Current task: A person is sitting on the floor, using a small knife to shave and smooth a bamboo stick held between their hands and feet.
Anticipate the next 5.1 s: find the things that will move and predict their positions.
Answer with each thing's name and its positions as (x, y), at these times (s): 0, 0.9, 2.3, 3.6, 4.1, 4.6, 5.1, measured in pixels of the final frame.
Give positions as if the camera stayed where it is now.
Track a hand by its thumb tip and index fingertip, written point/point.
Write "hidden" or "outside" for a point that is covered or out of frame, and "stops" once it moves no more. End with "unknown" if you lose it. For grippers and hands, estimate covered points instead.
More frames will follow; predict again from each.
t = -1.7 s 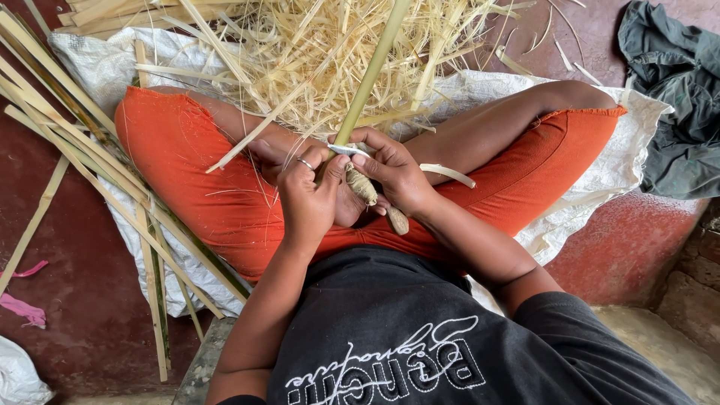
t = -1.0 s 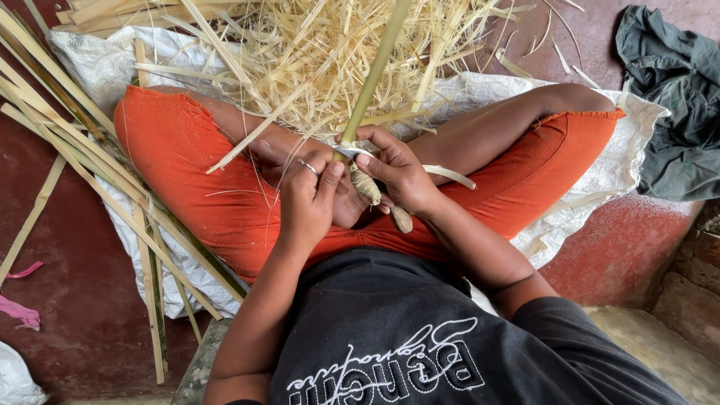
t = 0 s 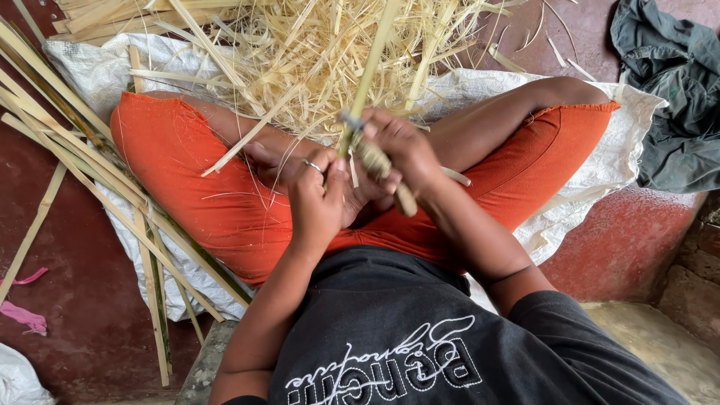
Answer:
small knife with wrapped wooden handle: (377, 162) (367, 175) (410, 129) (367, 147) (354, 134) (357, 142) (348, 142)
long green bamboo strip: (367, 79) (360, 75) (388, 87) (358, 53) (343, 61) (342, 58) (333, 60)
left hand: (338, 158)/(345, 166) (338, 152)/(343, 165) (347, 169)/(348, 157) (329, 119)/(338, 128) (325, 130)/(330, 137) (321, 130)/(326, 130) (318, 135)/(322, 137)
right hand: (368, 132)/(354, 122) (357, 142)/(347, 139) (402, 88)/(405, 79) (350, 110)/(342, 98) (343, 102)/(334, 111) (344, 104)/(330, 106) (335, 105)/(329, 102)

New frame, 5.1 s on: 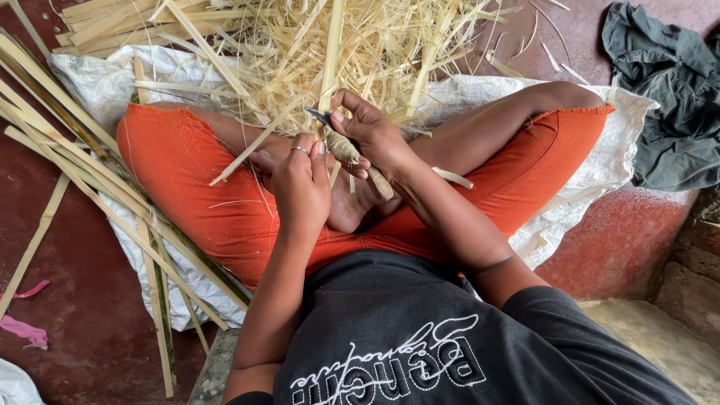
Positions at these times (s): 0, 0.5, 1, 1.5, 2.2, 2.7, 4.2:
small knife with wrapped wooden handle: (347, 150) (352, 160) (371, 144) (355, 158) (387, 123) (369, 165) (359, 185)
long green bamboo strip: (330, 70) (339, 68) (344, 81) (331, 72) (354, 91) (347, 72) (354, 84)
left hand: (316, 143)/(320, 145) (324, 140)/(324, 136) (325, 153)/(326, 157) (319, 146)/(321, 149) (333, 169)/(331, 175) (324, 149)/(328, 159) (329, 174)/(329, 180)
right hand: (333, 114)/(326, 110) (330, 120)/(321, 118) (353, 107)/(344, 98) (341, 130)/(330, 116) (372, 91)/(365, 80) (352, 148)/(331, 118) (350, 158)/(324, 142)

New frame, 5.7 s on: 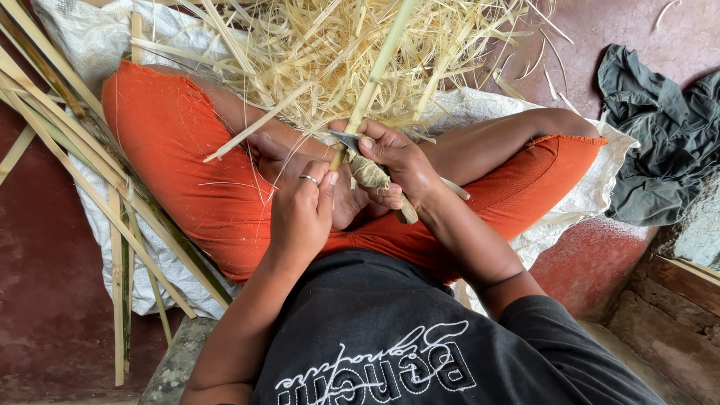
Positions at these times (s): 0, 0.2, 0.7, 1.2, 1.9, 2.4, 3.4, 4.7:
small knife with wrapped wooden handle: (370, 173) (442, 100) (367, 184) (371, 173) (430, 111) (371, 127) (371, 130) (411, 95)
long green bamboo strip: (371, 85) (400, 107) (380, 80) (371, 88) (396, 94) (375, 28) (369, 32) (376, 69)
left hand: (332, 172)/(332, 172) (332, 204)/(330, 202) (327, 173)/(329, 178) (326, 187)/(325, 188) (328, 200)/(325, 202) (333, 102)/(333, 113) (330, 105)/(332, 112) (308, 166)/(311, 168)
right hand: (365, 140)/(338, 126) (416, 94)/(393, 74) (356, 150)/(331, 137) (367, 143)/(341, 123) (430, 73)/(416, 46) (366, 98)/(348, 82) (361, 101)/(337, 79) (405, 66)/(403, 43)

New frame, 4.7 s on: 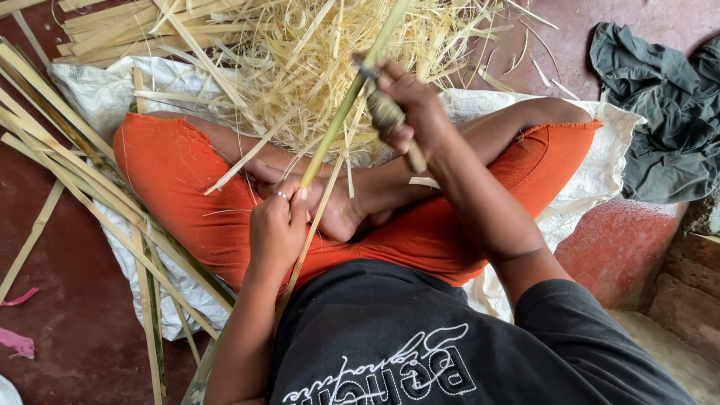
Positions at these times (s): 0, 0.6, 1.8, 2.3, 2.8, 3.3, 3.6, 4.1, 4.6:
small knife with wrapped wooden handle: (388, 114) (353, 172) (344, 184) (350, 170) (352, 174) (361, 165) (411, 102) (367, 150) (357, 179)
long green bamboo strip: (352, 94) (345, 76) (332, 83) (345, 82) (344, 82) (352, 84) (370, 95) (357, 71) (362, 81)
left hand: (302, 192)/(305, 193) (315, 158)/(317, 169) (311, 162)/(318, 169) (319, 166)/(325, 171) (316, 165)/(320, 170) (324, 174)/(323, 172) (322, 200)/(319, 206) (323, 169)/(322, 170) (319, 174)/(321, 180)
right hand: (378, 88)/(372, 68) (336, 161)/(309, 132) (328, 151)/(310, 145) (335, 133)/(326, 145) (334, 139)/(311, 134) (349, 127)/(332, 133) (403, 68)/(383, 53) (358, 107)/(344, 114) (348, 157)/(323, 136)

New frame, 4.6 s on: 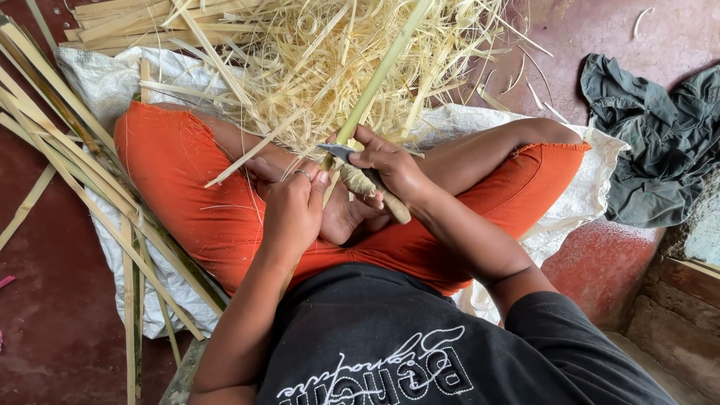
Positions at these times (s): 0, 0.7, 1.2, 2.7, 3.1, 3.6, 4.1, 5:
small knife with wrapped wooden handle: (362, 180) (455, 105) (377, 169) (365, 163) (392, 119) (382, 149) (410, 104) (429, 89)
long green bamboo strip: (374, 85) (382, 120) (369, 94) (364, 91) (370, 89) (364, 80) (380, 89) (384, 80)
left hand: (324, 173)/(325, 180) (315, 212)/(313, 219) (314, 185)/(315, 196) (325, 182)/(327, 183) (324, 183)/(326, 175) (318, 178)/(319, 164) (324, 190)/(326, 181) (306, 193)/(313, 179)
right hand: (356, 158)/(333, 136) (454, 81)/(436, 51) (372, 144)/(359, 119) (367, 123)/(357, 112) (390, 85)/(373, 73) (376, 112)/(358, 88) (404, 72)/(388, 60) (418, 58)/(405, 45)

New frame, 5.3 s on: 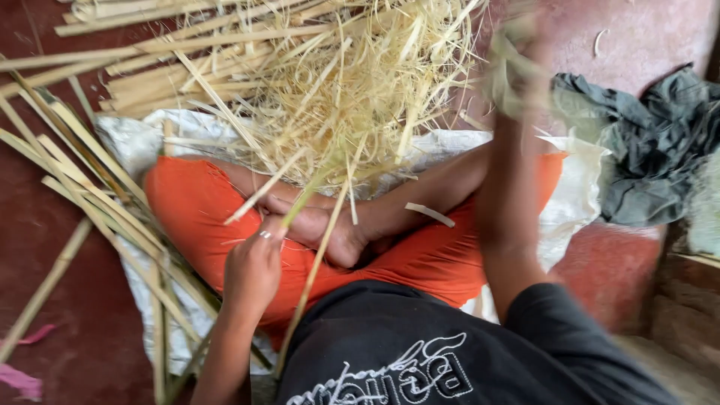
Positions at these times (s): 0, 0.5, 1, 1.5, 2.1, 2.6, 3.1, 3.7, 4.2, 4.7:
small knife with wrapped wooden handle: (509, 79) (366, 147) (350, 118) (346, 120) (359, 118) (338, 149) (329, 145) (341, 151) (378, 111) (334, 156)
long green bamboo strip: (328, 163) (348, 87) (334, 57) (322, 64) (338, 71) (319, 61) (306, 63) (320, 69) (342, 76) (315, 80)
left hand: (281, 229)/(291, 222) (304, 174)/(310, 171) (288, 175)/(300, 179) (293, 167)/(299, 171) (305, 176)/(307, 172) (300, 147)/(307, 155) (297, 154)/(303, 159) (305, 160)/(308, 165) (312, 184)/(313, 183) (301, 180)/(307, 184)
right hand: (473, 48)/(473, 48) (361, 111)/(343, 92) (338, 82)/(319, 73) (331, 91)/(317, 77) (349, 81)/(332, 66) (325, 123)/(314, 108) (315, 118)/(307, 110) (327, 120)/(316, 112) (364, 80)/(346, 72) (316, 121)/(308, 121)

